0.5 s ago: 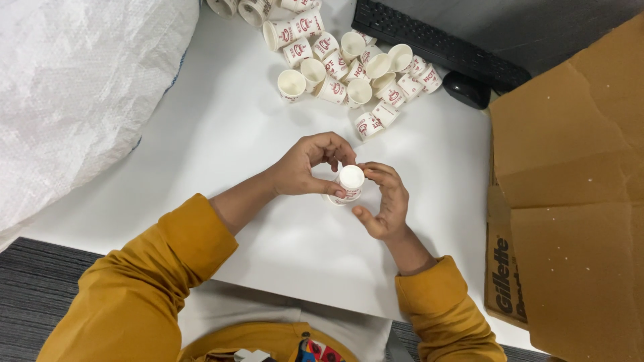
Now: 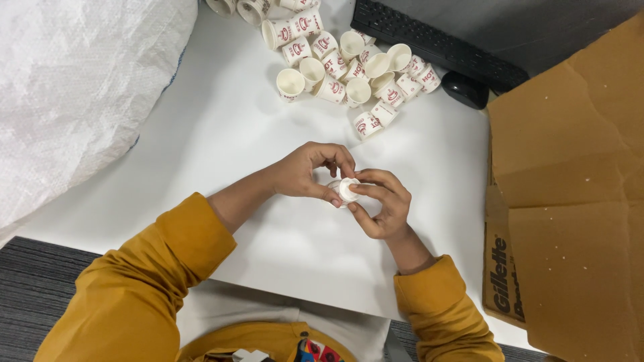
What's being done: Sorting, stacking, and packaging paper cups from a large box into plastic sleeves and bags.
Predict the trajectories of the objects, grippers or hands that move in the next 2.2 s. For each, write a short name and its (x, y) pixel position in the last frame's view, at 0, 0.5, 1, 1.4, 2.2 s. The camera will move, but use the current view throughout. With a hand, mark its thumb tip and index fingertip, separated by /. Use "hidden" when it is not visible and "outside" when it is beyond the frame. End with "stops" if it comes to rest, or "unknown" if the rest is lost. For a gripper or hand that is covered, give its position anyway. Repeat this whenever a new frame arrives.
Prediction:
white paper cup with red print: (367, 125) (367, 125) (367, 125) (367, 125) (347, 141)
left hand: (339, 206)/(350, 178) (335, 203)/(346, 184) (332, 172)/(348, 152) (320, 121)/(334, 134) (343, 152)/(345, 130)
right hand: (350, 200)/(354, 187) (350, 199)/(349, 189) (390, 171)/(375, 150) (376, 164)/(367, 130) (394, 194)/(353, 158)

